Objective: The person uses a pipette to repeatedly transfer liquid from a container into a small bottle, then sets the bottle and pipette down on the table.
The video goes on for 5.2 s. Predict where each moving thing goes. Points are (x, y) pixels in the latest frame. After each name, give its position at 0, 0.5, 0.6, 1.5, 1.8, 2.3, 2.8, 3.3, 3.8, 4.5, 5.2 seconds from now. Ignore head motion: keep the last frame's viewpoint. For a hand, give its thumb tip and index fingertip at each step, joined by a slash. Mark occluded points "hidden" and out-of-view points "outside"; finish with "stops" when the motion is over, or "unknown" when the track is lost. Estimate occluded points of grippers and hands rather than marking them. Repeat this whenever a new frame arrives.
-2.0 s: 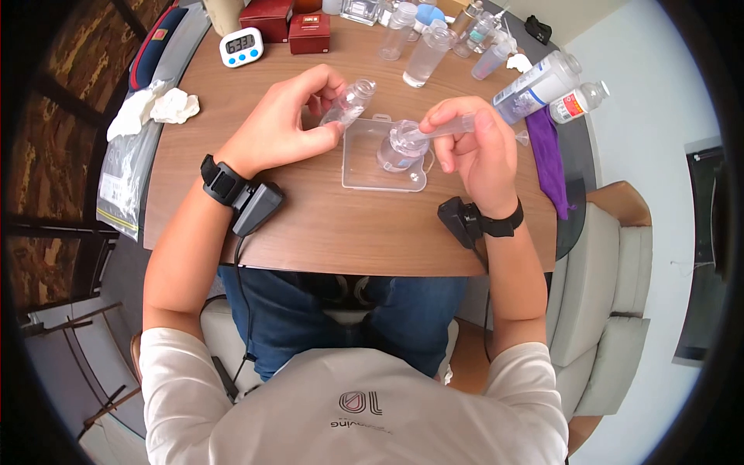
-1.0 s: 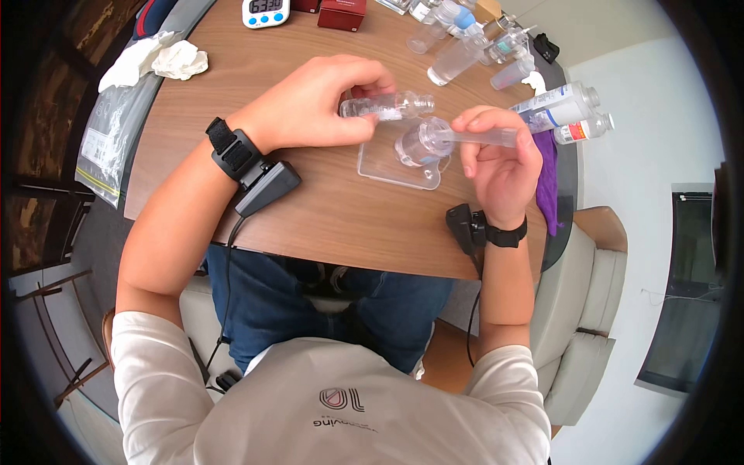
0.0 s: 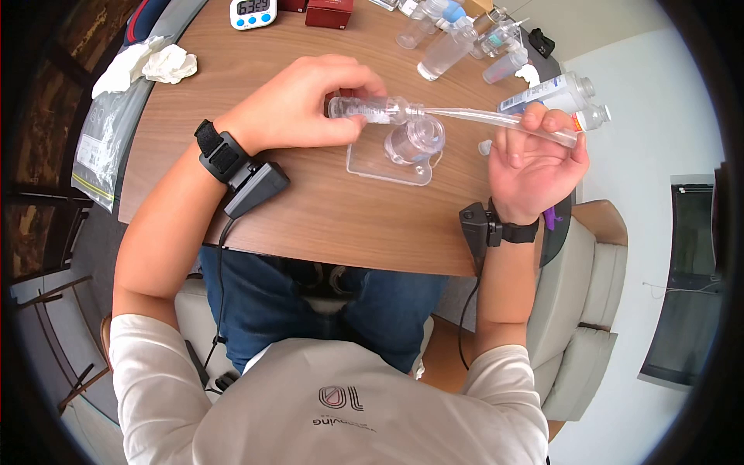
small clear bottle: (373, 109) (374, 108) (373, 108) (376, 103) (377, 105) (377, 100) (380, 108) (378, 109) (381, 114) (381, 110) (356, 71)
clear plastic pipette: (502, 120) (499, 121) (499, 121) (466, 127) (466, 128) (468, 126) (475, 132) (527, 139) (511, 121) (484, 116) (486, 134)
left hand: (353, 118)/(373, 95) (352, 118)/(374, 94) (353, 117)/(375, 93) (355, 114)/(374, 88) (354, 117)/(374, 89) (351, 116)/(370, 86) (349, 121)/(373, 92) (351, 120)/(372, 96) (362, 125)/(379, 99) (362, 121)/(378, 93) (341, 78)/(360, 35)
right hand: (585, 140)/(554, 129) (579, 134)/(552, 131) (580, 136)/(551, 133) (527, 117)/(462, 114) (534, 121)/(464, 116) (506, 113)/(458, 115) (495, 122)/(458, 135) (591, 145)/(552, 150) (580, 135)/(544, 129) (577, 127)/(540, 128) (576, 143)/(513, 124)

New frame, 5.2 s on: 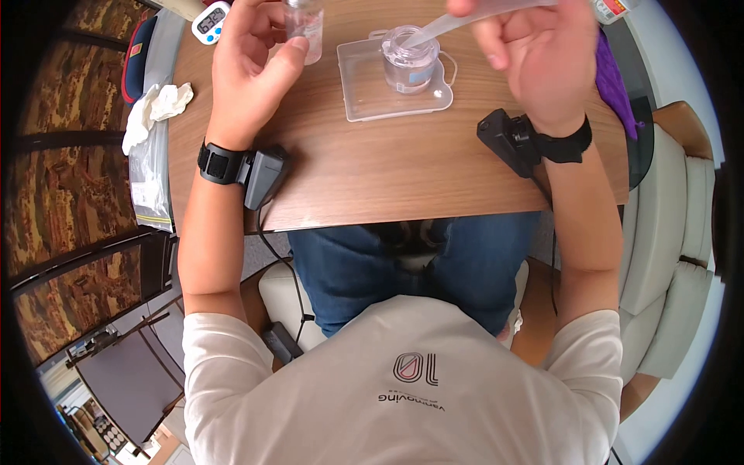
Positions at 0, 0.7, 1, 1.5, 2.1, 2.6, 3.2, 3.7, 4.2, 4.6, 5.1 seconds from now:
small clear bottle: (305, 26) (291, 16) (298, 19) (336, 32) (349, 48) (346, 46) (322, 27) (315, 29) (312, 27) (301, 24) (334, 49)
clear plastic pipette: (463, 16) (446, 22) (443, 23) outside outside outside (434, 22) (435, 19) (439, 21) (427, 17) outside
left hand: (291, 40)/outside (271, 29)/outside (276, 31)/outside (315, 58)/(322, 16) (334, 67)/(346, 31) (326, 71)/(340, 28) (316, 51)/(317, 9) (316, 51)/(311, 16) (313, 49)/(308, 16) (307, 41)/(295, 12) (343, 77)/(318, 34)
right hand: outside outside/(420, 7) outside/(420, 23) unknown

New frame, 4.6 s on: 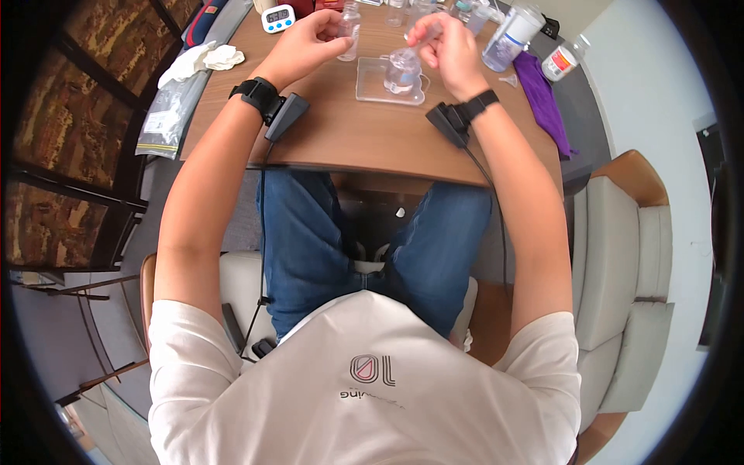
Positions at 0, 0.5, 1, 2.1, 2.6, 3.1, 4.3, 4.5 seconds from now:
small clear bottle: (349, 33) (364, 50) (385, 28) (352, 41) (351, 57) (354, 58) (374, 63) (373, 63)
clear plastic pipette: (418, 43) (444, 9) outside (428, 33) (420, 40) (418, 41) (446, 25) (448, 25)
left hand: (350, 42)/(347, 26) (365, 64)/(357, 41) (381, 49)/(372, 29) (350, 59)/(345, 40) (347, 71)/(342, 52) (351, 73)/(347, 54) (368, 77)/(369, 53) (368, 77)/(367, 52)
right hand: (443, 15)/(417, 32) outside outside outside/(440, 12) (443, 7)/(412, 31) (446, 10)/(414, 28) outside/(483, 3) outside/(490, 6)

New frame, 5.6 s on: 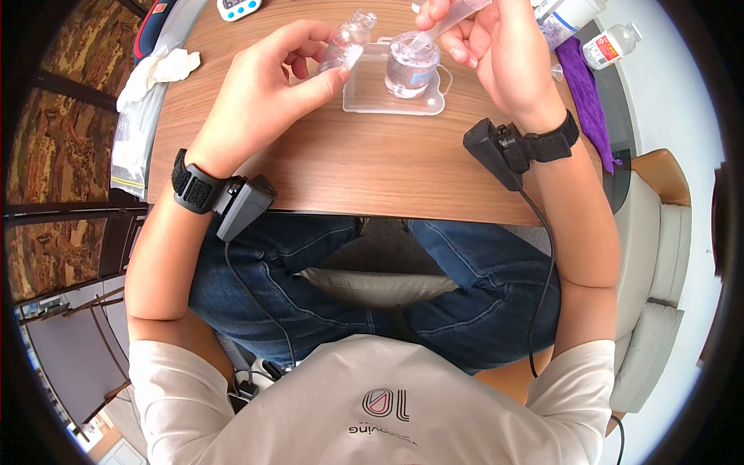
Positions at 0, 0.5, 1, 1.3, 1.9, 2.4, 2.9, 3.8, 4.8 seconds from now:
small clear bottle: (345, 48) (348, 49) (357, 59) (359, 63) (358, 61) (348, 50) (342, 49) (347, 55) (355, 62)
clear plastic pipette: (448, 21) (446, 19) (457, 23) outside outside (457, 16) (453, 22) (455, 23) (493, 0)
left hand: (343, 76)/(334, 41) (344, 79)/(336, 42) (348, 89)/(343, 52) (353, 89)/(350, 50) (353, 87)/(351, 46) (343, 78)/(336, 40) (336, 79)/(328, 42) (340, 86)/(335, 49) (348, 89)/(345, 48)
right hand: outside/(439, 9) outside/(438, 5) outside/(465, 6) unknown

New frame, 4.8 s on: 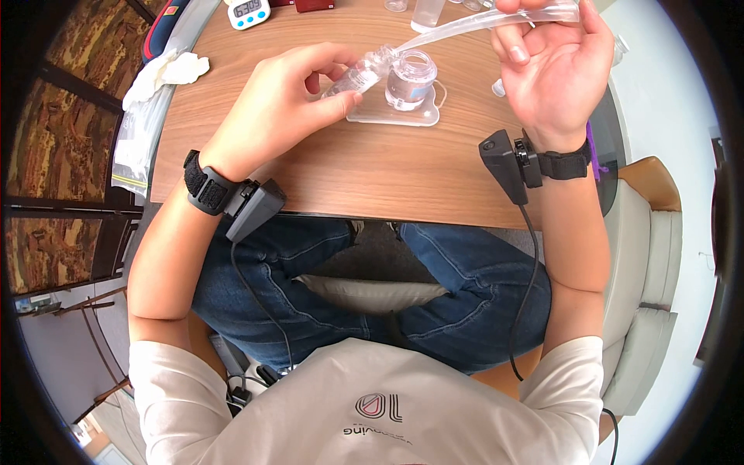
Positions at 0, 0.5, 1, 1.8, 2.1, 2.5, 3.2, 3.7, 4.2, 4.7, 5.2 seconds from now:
small clear bottle: (360, 76) (355, 69) (353, 68) (357, 77) (364, 77) (358, 70) (319, 65) stops
clear plastic pipette: (486, 20) (449, 37) (449, 39) (500, 25) (489, 20) (507, 20) (428, 49) stops
left hand: (353, 99)/(352, 62) (347, 95)/(343, 60) (344, 96)/(339, 59) (347, 99)/(348, 64) (356, 99)/(357, 62) (349, 92)/(346, 56) (301, 103)/(293, 50) (296, 192)/(277, 120) (270, 208)/(283, 151) (280, 217)/(311, 145) (294, 113)/(290, 62)
right hand: (594, 7)/(543, 4) outside/(440, 27) outside/(440, 25) (581, 5)/(542, 5) (595, 9)/(549, 3) (604, 14)/(555, 6) (552, 69)/(520, 82) (460, 180)/(476, 172) (468, 194)/(482, 172) (490, 156)/(487, 150) (517, 132)/(489, 129)

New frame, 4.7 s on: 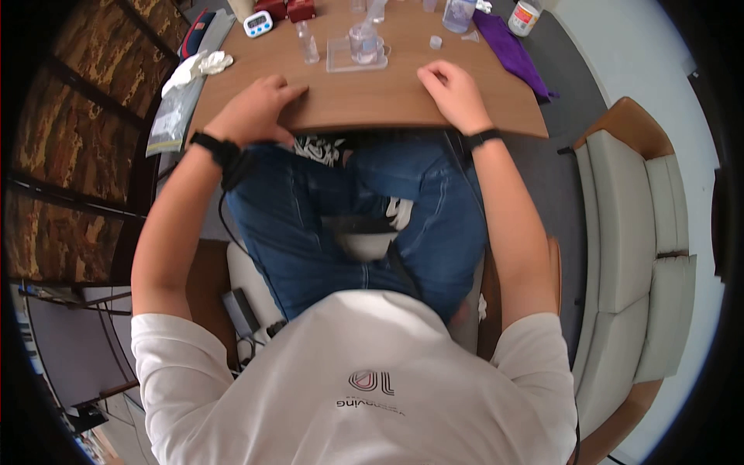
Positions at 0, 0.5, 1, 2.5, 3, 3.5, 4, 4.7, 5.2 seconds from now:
small clear bottle: (307, 43) (307, 43) (316, 20) (335, 33) (335, 34) (335, 32) (329, 28) stops
clear plastic pipette: (373, 15) (373, 15) (374, 24) (408, 13) (403, 14) (397, 17) (410, 20) (380, 27) (381, 28)
left hand: (284, 139)/(304, 86) (293, 66)/(289, 43) (317, 32)/(317, 19) (334, 44)/(334, 26) (335, 44)/(335, 27) (332, 43)/(332, 26) (329, 38)/(327, 21) stops
right hand: (422, 72)/(424, 75) (425, 44)/(412, 52) outside/(364, 7) outside outside outside outside outside/(363, 11) outside/(364, 15)

